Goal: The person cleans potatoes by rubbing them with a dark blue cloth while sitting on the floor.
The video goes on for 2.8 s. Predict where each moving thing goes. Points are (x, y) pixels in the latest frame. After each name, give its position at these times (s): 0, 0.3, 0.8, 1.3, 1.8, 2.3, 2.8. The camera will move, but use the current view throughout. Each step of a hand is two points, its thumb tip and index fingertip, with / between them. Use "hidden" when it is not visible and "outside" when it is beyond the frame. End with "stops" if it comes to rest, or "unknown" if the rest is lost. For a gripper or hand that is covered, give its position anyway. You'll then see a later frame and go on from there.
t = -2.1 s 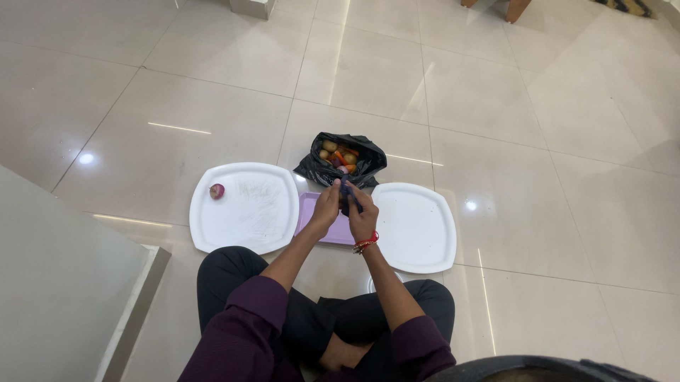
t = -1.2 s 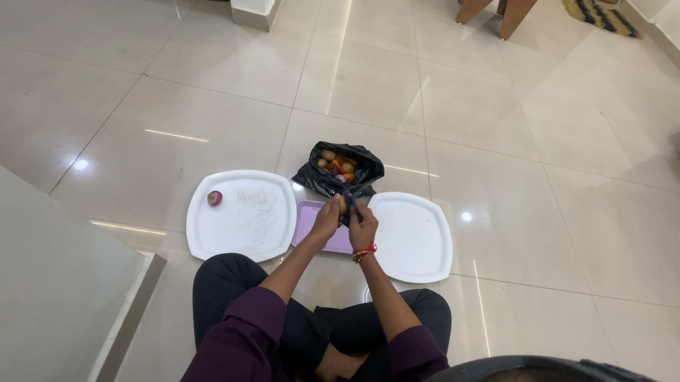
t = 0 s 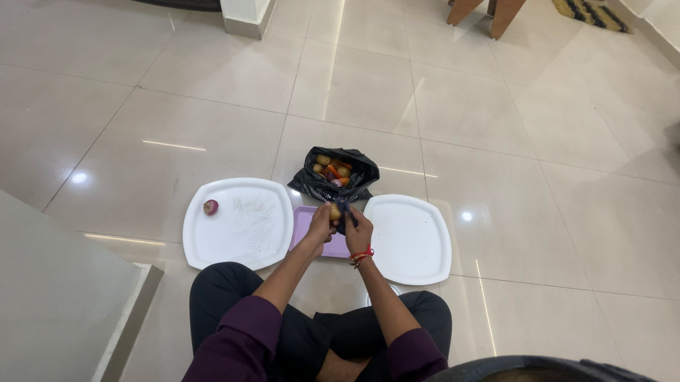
light brown potato: (335, 213) (333, 216) (340, 214) (340, 213) (340, 212) (347, 216) (352, 211)
dark blue cloth: (343, 213) (338, 211) (349, 210) (342, 211) (348, 210) (352, 216) (360, 214)
left hand: (329, 204)/(337, 208) (326, 206)/(333, 215) (333, 206)/(338, 215) (336, 205)/(344, 206) (344, 218)/(344, 206) (346, 224)/(347, 213) (355, 212)/(355, 221)
right hand: (346, 213)/(344, 201) (344, 217)/(339, 203) (349, 211)/(347, 202) (350, 217)/(347, 205) (350, 212)/(349, 203) (356, 211)/(353, 212) (362, 218)/(363, 203)

